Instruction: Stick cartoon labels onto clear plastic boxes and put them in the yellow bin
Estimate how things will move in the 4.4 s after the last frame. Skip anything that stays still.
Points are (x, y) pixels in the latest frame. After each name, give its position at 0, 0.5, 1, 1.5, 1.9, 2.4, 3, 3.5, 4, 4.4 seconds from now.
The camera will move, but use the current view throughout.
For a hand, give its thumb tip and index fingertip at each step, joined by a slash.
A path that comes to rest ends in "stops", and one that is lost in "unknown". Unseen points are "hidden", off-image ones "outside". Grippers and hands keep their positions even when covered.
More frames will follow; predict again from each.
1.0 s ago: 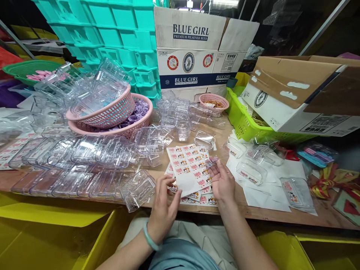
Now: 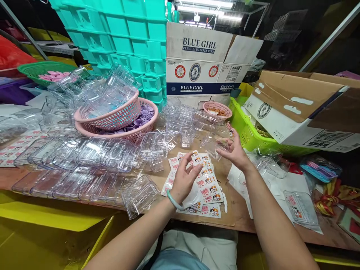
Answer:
cartoon label sheet: (194, 178) (199, 179) (194, 175) (194, 175) (194, 175) (194, 175) (194, 175) (189, 173) (188, 174) (188, 175)
clear plastic box half: (211, 146) (220, 161) (204, 192) (201, 199) (201, 198) (214, 202) (302, 178) hidden hidden hidden
cartoon label: (229, 127) (230, 146) (223, 180) (202, 199) (202, 197) (220, 204) (304, 180) hidden hidden hidden
left hand: (201, 165)/(194, 152) (208, 177)/(197, 153) (197, 188)/(198, 181) (196, 190)/(197, 183) (197, 190)/(197, 183) (209, 204)/(204, 185) (217, 223)/(216, 212) (188, 187)/(182, 179) (189, 190)/(191, 190) (190, 192)/(194, 193)
right hand: (215, 151)/(227, 128) (221, 166)/(229, 142) (225, 178)/(224, 177) (207, 196)/(206, 197) (207, 195)/(205, 197) (214, 208)/(228, 181) (289, 177)/(317, 176) (189, 187)/(188, 173) (185, 189)/(182, 179) (190, 183)/(186, 181)

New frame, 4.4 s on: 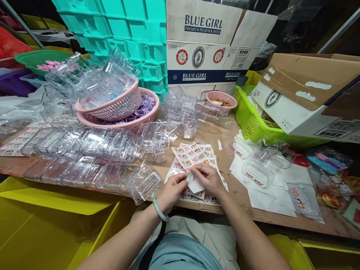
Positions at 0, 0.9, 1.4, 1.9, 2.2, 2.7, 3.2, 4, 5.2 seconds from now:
cartoon label sheet: (190, 165) (196, 169) stops
clear plastic box half: hidden hidden hidden (203, 139) (199, 168) (204, 166) (205, 173) (199, 176) (201, 177)
cartoon label: (188, 171) (218, 155) (204, 172) (211, 163) (215, 157) (221, 148) (232, 149) (201, 173) (204, 176)
left hand: (192, 181)/(196, 182) (192, 188)/(184, 172) (201, 177)/(202, 174) (193, 161)/(199, 163) (198, 162)/(195, 153) (196, 164)/(198, 156) (202, 175)/(202, 165) (194, 172)/(195, 164) (199, 174)/(194, 165)
right hand: (192, 173)/(189, 171) (217, 165)/(216, 157) (210, 166)/(205, 165) (207, 156)/(202, 137) (202, 185)/(222, 158) (216, 181)/(225, 146) (214, 161)/(234, 145) (208, 173)/(206, 176) (216, 168)/(229, 157)

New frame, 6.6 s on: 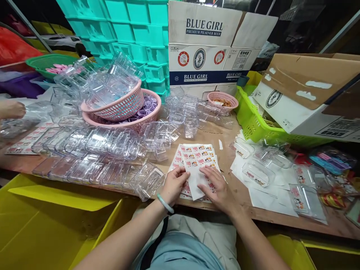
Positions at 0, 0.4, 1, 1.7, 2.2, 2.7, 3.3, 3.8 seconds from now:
cartoon label sheet: (200, 169) (206, 177) (204, 175) (203, 172) (203, 175) (200, 174) stops
clear plastic box half: (148, 181) (148, 181) (148, 181) (148, 181) (148, 181) (148, 181) (146, 180) (155, 168)
clear plastic box half: hidden hidden hidden hidden hidden hidden (145, 184) (153, 172)
cartoon label: hidden hidden hidden hidden (208, 164) (196, 171) (162, 170) (201, 148)
left hand: (193, 172)/(191, 171) (197, 176)/(201, 176) (196, 175)/(201, 172) (194, 170)/(197, 173) (192, 169)/(193, 173) (193, 169)/(200, 168) (144, 193)/(136, 173) (154, 186)/(152, 171)
right hand: (199, 185)/(198, 168) (196, 175)/(191, 168) (199, 171)/(195, 167) (197, 173)/(192, 168) (212, 162)/(209, 160) (197, 184)/(198, 168) (161, 177)/(161, 155) (185, 158)/(200, 144)

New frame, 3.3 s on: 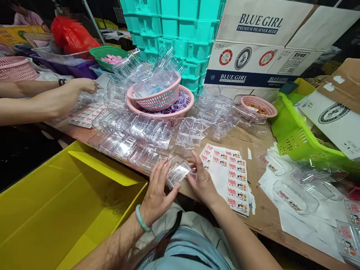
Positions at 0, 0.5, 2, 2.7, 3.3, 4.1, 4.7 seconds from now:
clear plastic box half: (178, 173) (186, 163) (222, 175) (226, 181) stops
clear plastic box half: (177, 175) (184, 167) (187, 165) stops
cartoon label: (193, 167) (238, 154) (272, 165) (239, 180) (229, 182) stops
left hand: (177, 184)/(175, 164) (184, 180)/(187, 165) (231, 172)/(228, 170) (221, 171)/(226, 170) stops
right hand: (190, 173)/(195, 152) (219, 160)/(236, 149) (251, 176)/(274, 160) (244, 176)/(242, 176) (235, 180)/(233, 179) stops

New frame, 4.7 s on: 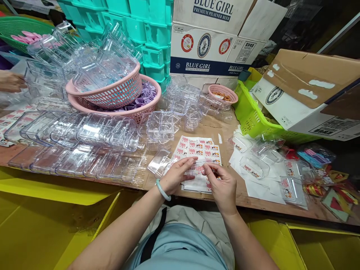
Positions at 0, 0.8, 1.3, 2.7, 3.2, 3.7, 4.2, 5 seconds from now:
cartoon label sheet: (202, 167) (202, 167) (202, 167) (206, 171) (205, 171) (204, 173) stops
clear plastic box half: (197, 170) (207, 172) (232, 177) (300, 160) stops
clear plastic box half: hidden hidden hidden (194, 119) (194, 119) (194, 119) (194, 119) (201, 134)
cartoon label: (200, 170) (208, 171) (231, 177) (297, 158) stops
cartoon label: hidden hidden hidden hidden (197, 158) (228, 143) (219, 127) (213, 131)
left hand: (195, 160)/(199, 159) (204, 170)/(200, 159) (224, 188)/(223, 165) (197, 167)/(201, 163) (197, 166)/(202, 161) (203, 160)/(202, 149) (199, 153)/(198, 147) (190, 130)/(198, 137)
right hand: (206, 167)/(204, 166) (227, 168)/(235, 163) (248, 178)/(253, 163) (199, 160)/(194, 156) (199, 162)/(195, 156) (224, 152)/(223, 144) (214, 123)/(214, 122) (213, 141)/(210, 133)

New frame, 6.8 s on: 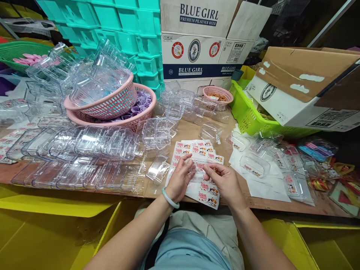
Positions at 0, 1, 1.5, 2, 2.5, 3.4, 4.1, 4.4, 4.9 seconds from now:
cartoon label sheet: (204, 180) (204, 180) (204, 180) (202, 175) (203, 177) (215, 187) (223, 184) (218, 183) (211, 185)
clear plastic box half: (197, 170) (197, 162) (244, 166) (291, 142) (293, 148) hidden hidden hidden hidden
cartoon label: (200, 168) (199, 162) (243, 166) (289, 143) (292, 148) hidden hidden hidden hidden
cartoon label: hidden hidden hidden hidden hidden (210, 157) (223, 151) (217, 149) (211, 157)
left hand: (191, 160)/(191, 155) (196, 163)/(189, 153) (212, 180)/(209, 165) (197, 159)/(190, 142) (198, 158)/(197, 157) (211, 161)/(211, 169) (204, 157)/(206, 163) (211, 158)/(207, 163) (211, 154)/(211, 156)
right hand: (204, 167)/(202, 170) (217, 163)/(221, 168) (251, 165)/(252, 158) (274, 146)/(301, 143) (278, 147)/(311, 142) (207, 164)/(205, 154) (225, 153)/(220, 146) (224, 151)/(220, 145) (210, 165)/(216, 148)

